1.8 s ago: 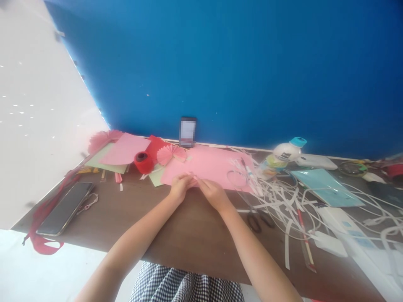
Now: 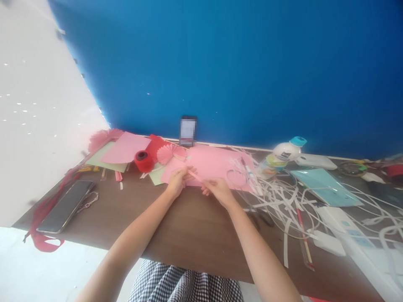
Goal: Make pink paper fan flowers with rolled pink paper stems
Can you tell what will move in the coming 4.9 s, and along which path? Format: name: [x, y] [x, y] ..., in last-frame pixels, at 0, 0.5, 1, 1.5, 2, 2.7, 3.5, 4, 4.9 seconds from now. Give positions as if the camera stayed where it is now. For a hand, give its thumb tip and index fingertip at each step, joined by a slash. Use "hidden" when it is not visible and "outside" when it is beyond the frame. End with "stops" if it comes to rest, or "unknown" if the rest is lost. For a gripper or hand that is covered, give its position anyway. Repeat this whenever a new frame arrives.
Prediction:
left hand: [188, 166]/[192, 167] [183, 163]/[186, 164] [191, 170]/[190, 170] [196, 174]/[195, 172] [194, 171]/[196, 171] [183, 164]/[185, 165] [187, 166]/[189, 170] stops

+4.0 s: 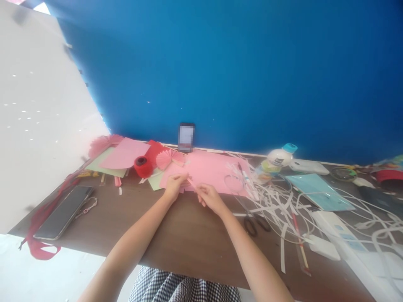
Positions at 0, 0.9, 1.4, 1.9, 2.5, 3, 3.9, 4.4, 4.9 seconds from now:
rolled pink paper stem: [192, 184] [194, 184] [193, 180] [196, 180] [197, 178] [196, 181] [199, 183] [201, 181] [203, 181]
left hand: [187, 173]/[189, 177] [186, 172]/[188, 174] [177, 167]/[182, 166] [182, 171]/[181, 167] [186, 174]/[183, 169] [186, 174]/[185, 174] [187, 178]/[187, 170] [186, 177]/[185, 177] [187, 177]/[186, 178]
right hand: [195, 187]/[196, 194] [200, 186]/[201, 193] [204, 185]/[202, 190] [208, 183]/[207, 184] [210, 181]/[210, 183] [207, 185]/[207, 187] [211, 183]/[212, 185] [213, 182]/[213, 182] [219, 177]/[217, 179]

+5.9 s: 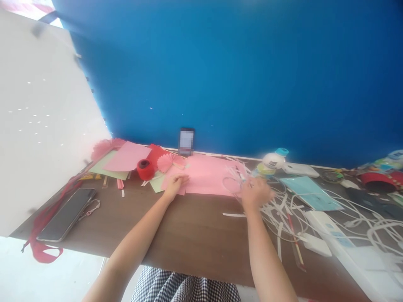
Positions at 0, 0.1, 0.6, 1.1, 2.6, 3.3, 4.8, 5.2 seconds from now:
rolled pink paper stem: [198, 174] [198, 170] [194, 171] [198, 169] [199, 180] [200, 180] [197, 183] [197, 181]
thin roll of double-sided tape: [232, 185] [232, 185] [229, 177] [203, 185] [204, 185] [205, 186] [210, 188] [215, 185]
left hand: [185, 175]/[187, 175] [185, 176]/[187, 173] [186, 176]/[189, 176] [197, 183]/[194, 171] [198, 183]/[194, 178] [199, 186]/[196, 180] [192, 180]/[188, 178] [192, 180]/[188, 178]
right hand: [251, 183]/[248, 179] [261, 185]/[257, 179] [228, 184]/[227, 185] [206, 185]/[204, 184] [203, 184]/[205, 179] [203, 185]/[204, 179] [204, 187]/[199, 183] [212, 186]/[203, 184]

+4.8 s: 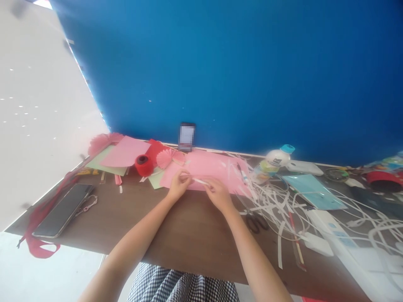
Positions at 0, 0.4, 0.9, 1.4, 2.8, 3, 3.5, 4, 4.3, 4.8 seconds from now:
rolled pink paper stem: [198, 180] [197, 178] [197, 176] [197, 176] [197, 175] [197, 175] [196, 175] [195, 174] [190, 176] [186, 178]
thin roll of double-sided tape: [211, 185] [216, 183] [217, 181] [216, 181] [219, 183] [221, 183] [220, 183] [217, 183] [213, 184] [208, 185]
left hand: [192, 177]/[188, 175] [192, 177]/[188, 175] [190, 175]/[185, 173] [190, 174]/[183, 171] [185, 169]/[186, 172] [185, 169]/[186, 171] [183, 168]/[184, 171] [181, 166]/[185, 166] [193, 173]/[194, 173] [196, 177]/[196, 173]
right hand: [205, 184]/[200, 180] [212, 183]/[203, 181] [211, 180]/[207, 177] [212, 180]/[204, 177] [220, 185]/[206, 178] [224, 186]/[207, 177] [223, 187]/[206, 177] [221, 186]/[204, 177] [216, 186]/[201, 179] [205, 187]/[200, 179]

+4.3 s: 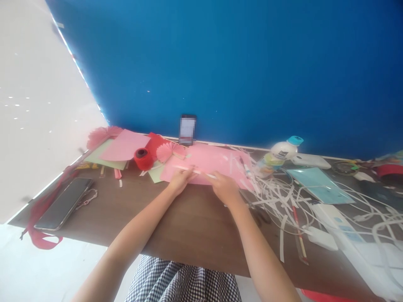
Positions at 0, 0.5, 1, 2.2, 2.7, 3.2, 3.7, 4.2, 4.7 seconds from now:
rolled pink paper stem: [191, 170] [187, 172] [184, 176] [179, 172] [179, 173] [186, 175] [196, 171] [202, 175] [204, 175]
thin roll of double-sided tape: [215, 178] [209, 179] [210, 180] [215, 175] [230, 176] stops
left hand: [193, 167]/[195, 166] [197, 171]/[197, 167] [200, 175]/[199, 169] [195, 171]/[194, 167] [198, 174]/[195, 172] [200, 177]/[199, 178] [191, 166]/[194, 172] [197, 172]/[200, 178] [197, 172]/[197, 177]
right hand: [218, 180]/[202, 173] [206, 181]/[200, 173] [206, 178]/[204, 177] [220, 170]/[215, 169] [218, 173]/[219, 171] [201, 178]/[200, 178] [212, 174]/[212, 174] [204, 175]/[203, 174] [206, 174]/[207, 175]

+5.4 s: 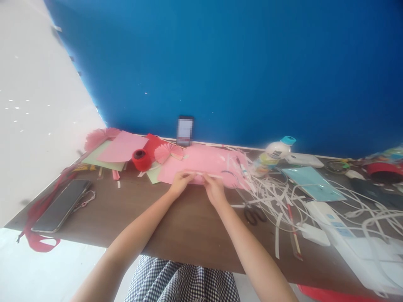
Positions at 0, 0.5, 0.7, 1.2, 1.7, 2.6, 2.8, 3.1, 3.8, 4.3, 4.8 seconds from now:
left hand: [195, 174]/[197, 176] [192, 169]/[194, 176] [191, 169]/[191, 178] [192, 170]/[194, 175] [192, 171]/[193, 176] [197, 177]/[201, 177] [197, 177]/[202, 179] [196, 177]/[202, 178] [195, 179]/[200, 181] [196, 180]/[201, 183] [186, 172]/[190, 180]
right hand: [205, 173]/[205, 175] [208, 172]/[207, 176] [210, 171]/[209, 176] [214, 170]/[214, 176] [215, 170]/[232, 168] [202, 178]/[198, 175] [203, 178]/[198, 175] [202, 179]/[197, 175] [201, 180]/[195, 177] [200, 180]/[196, 179] [219, 171]/[217, 171]

